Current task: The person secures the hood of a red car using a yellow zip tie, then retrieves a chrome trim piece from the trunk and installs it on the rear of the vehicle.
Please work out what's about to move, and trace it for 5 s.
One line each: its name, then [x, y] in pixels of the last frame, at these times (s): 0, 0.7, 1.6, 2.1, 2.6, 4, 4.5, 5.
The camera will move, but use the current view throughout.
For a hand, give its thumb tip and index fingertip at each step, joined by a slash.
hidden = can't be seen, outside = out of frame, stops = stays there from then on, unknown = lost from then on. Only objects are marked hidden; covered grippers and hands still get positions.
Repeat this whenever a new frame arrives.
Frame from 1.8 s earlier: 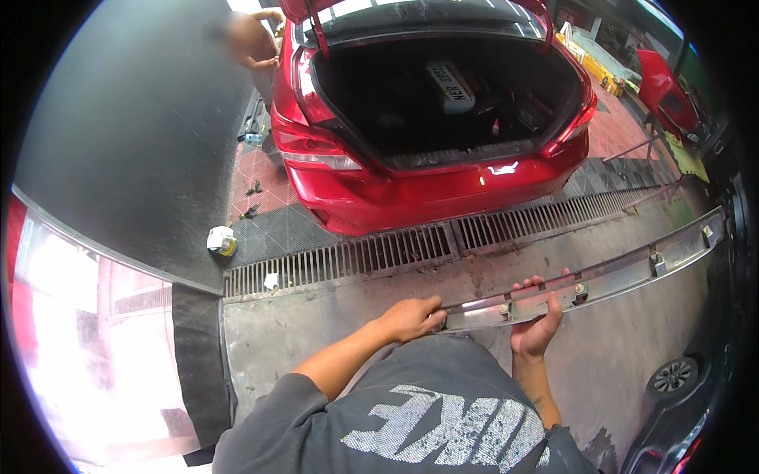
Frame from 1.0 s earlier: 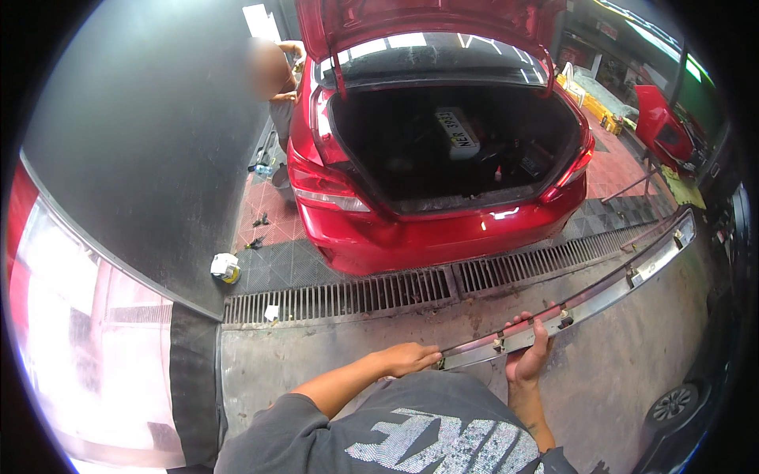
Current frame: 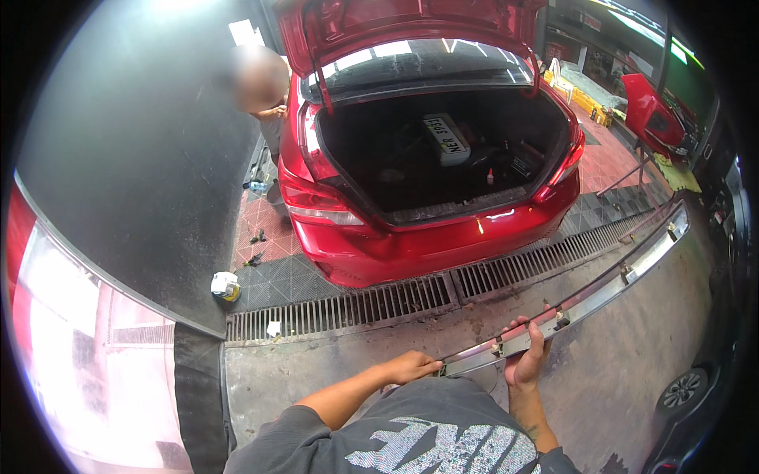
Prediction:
long chrome trim piece: [563, 318] [562, 318] [573, 313] [631, 318] [639, 282] [647, 204] [652, 206] [678, 197]
red car trunk lid: [413, 17] [413, 17] [413, 17] [413, 17] outside hidden hidden [343, 55]
left hand: [441, 366]/[430, 370] [440, 366]/[433, 371] [413, 329]/[416, 339] [396, 226]/[400, 237] outside unknown
right hand: [534, 326]/[545, 307] [534, 324]/[545, 306] [550, 318]/[561, 302] [611, 313]/[623, 307] [612, 285]/[627, 282] [633, 205]/[640, 205] [641, 203]/[649, 201] [676, 184]/[682, 183]

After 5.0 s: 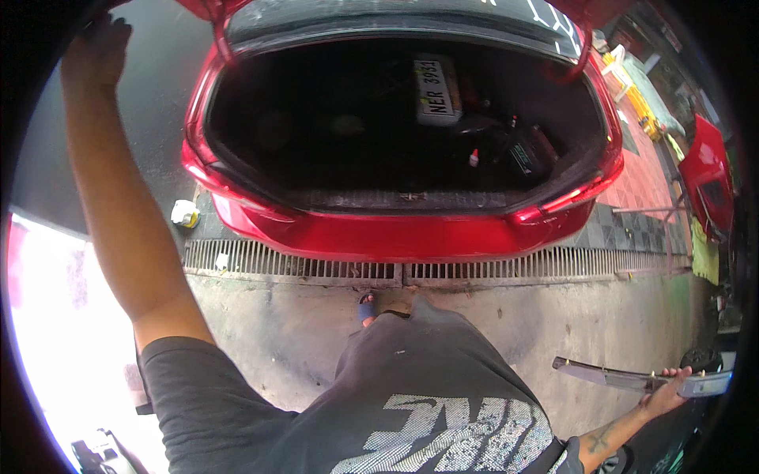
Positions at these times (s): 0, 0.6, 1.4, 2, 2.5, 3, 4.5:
long chrome trim piece: [676, 383] hidden outside outside outside outside outside
red car trunk lid: [219, 7] [374, 73] [355, 95] [333, 36] [323, 37] outside [314, 4]

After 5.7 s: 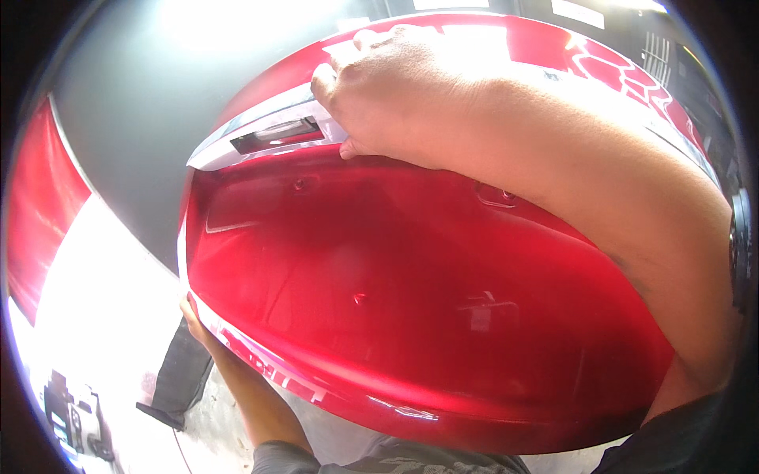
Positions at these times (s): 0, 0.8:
right hand: [356, 138]/[344, 82] [371, 127]/[353, 89]

